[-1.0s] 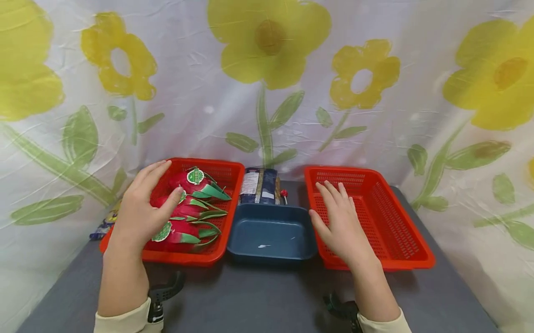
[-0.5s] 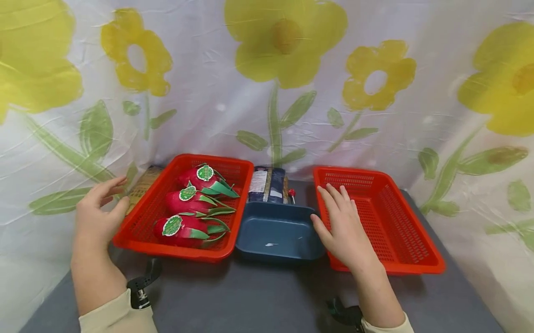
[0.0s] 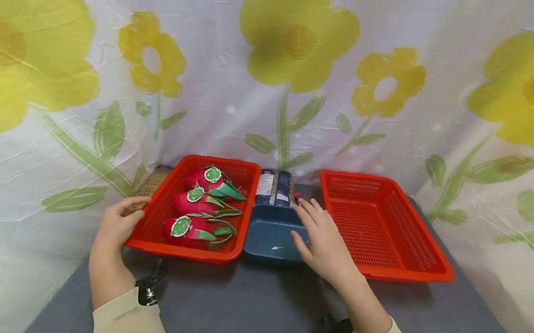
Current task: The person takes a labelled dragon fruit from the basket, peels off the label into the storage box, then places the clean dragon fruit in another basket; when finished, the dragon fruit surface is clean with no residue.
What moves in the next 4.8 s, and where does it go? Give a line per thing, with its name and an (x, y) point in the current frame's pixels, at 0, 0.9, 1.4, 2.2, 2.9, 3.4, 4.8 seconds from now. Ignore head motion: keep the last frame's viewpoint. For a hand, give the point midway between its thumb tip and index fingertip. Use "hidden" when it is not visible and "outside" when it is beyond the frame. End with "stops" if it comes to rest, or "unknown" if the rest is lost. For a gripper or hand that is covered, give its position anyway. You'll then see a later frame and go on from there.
pink dragon fruit with green leaves: (192, 230) (189, 231) (188, 231) (187, 215) (258, 220) (275, 284) (279, 285)
round green and white label: (180, 227) (180, 227) (183, 225) (185, 202) (265, 207) (281, 268) (279, 270)
left hand: (142, 203) (143, 202) (143, 202) (143, 202) (143, 201) (143, 201) (245, 232)
right hand: (286, 219) (202, 236) (198, 238) (202, 216) (276, 227) (291, 282) (287, 276)

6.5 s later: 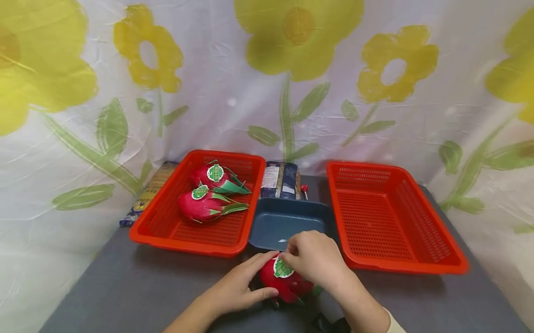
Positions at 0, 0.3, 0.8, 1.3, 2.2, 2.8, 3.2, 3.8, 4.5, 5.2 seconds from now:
pink dragon fruit with green leaves: (285, 280) (285, 279) (285, 280) (284, 285) (283, 281) (283, 282) (284, 282) (284, 281) (285, 280) (297, 292)
round green and white label: (283, 267) (279, 265) (286, 222) (285, 237) (285, 246) stops
right hand: (278, 259) (274, 254) (283, 220) (282, 235) (286, 250) (291, 229) (323, 216) (406, 203) (429, 223) (426, 223)

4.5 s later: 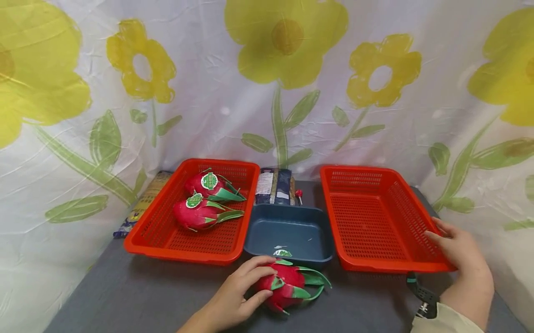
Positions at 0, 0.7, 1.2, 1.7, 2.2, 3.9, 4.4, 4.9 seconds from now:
pink dragon fruit with green leaves: (282, 285) (294, 295) (328, 234) (361, 211) (372, 238) (367, 244) stops
left hand: (271, 282) (273, 276) (303, 217) (346, 197) (365, 225) (243, 181) (166, 178) (139, 200)

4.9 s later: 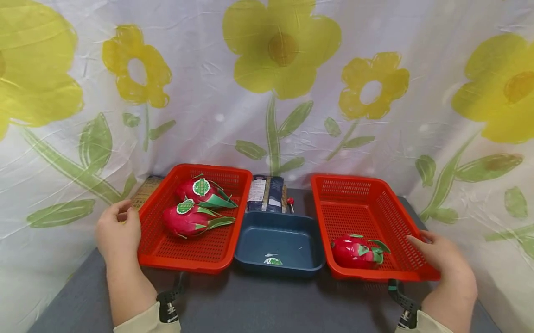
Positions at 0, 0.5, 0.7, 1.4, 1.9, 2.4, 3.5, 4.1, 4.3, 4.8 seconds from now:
pink dragon fruit with green leaves: (188, 220) (188, 220) (188, 220) (188, 220) (188, 220) (187, 219) (180, 231) (191, 218) (212, 218) (272, 267)
round green and white label: (184, 206) (184, 206) (184, 206) (184, 206) (184, 206) (184, 206) (176, 217) (197, 197) (219, 194) (279, 244)
left hand: (128, 204) (127, 218) stops

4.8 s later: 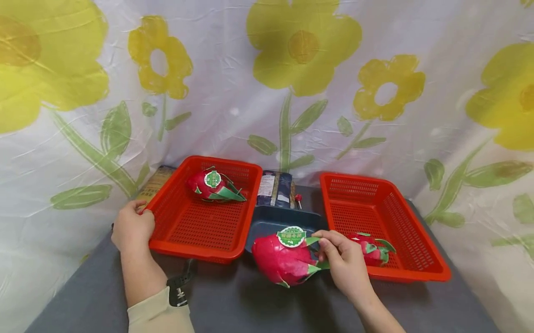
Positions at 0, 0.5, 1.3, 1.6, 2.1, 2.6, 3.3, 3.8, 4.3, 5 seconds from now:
pink dragon fruit with green leaves: (285, 258) (280, 282) stops
round green and white label: (291, 237) (283, 263) (280, 267) (281, 267) (284, 268) (284, 268) (279, 267) (278, 263) (287, 228) (287, 241)
left hand: (142, 205) (142, 205) (206, 180) (240, 213) (272, 265) (274, 275) stops
right hand: (306, 237) (299, 264) (296, 268) (297, 268) (298, 268) (298, 268) (279, 265) (277, 258) (286, 229) (285, 241)

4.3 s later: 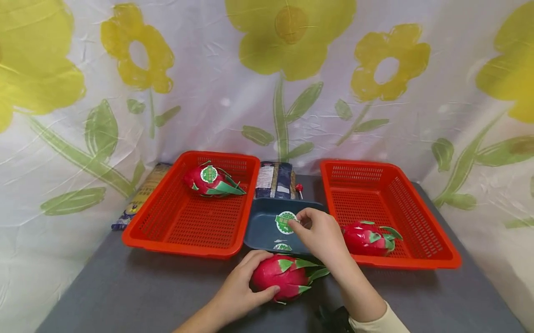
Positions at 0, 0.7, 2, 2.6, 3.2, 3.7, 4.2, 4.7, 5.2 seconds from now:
pink dragon fruit with green leaves: (280, 278) (281, 280) (281, 281) (281, 290) (276, 294) (318, 246) (365, 193) (359, 213) (356, 211)
round green and white label: (286, 222) (288, 234) stops
left hand: (272, 269) (274, 272) (276, 274) (278, 284) (268, 286) (314, 241) (360, 185) (352, 209) (349, 197)
right hand: (285, 223) (287, 234) (304, 212) (384, 196) (419, 221) stops

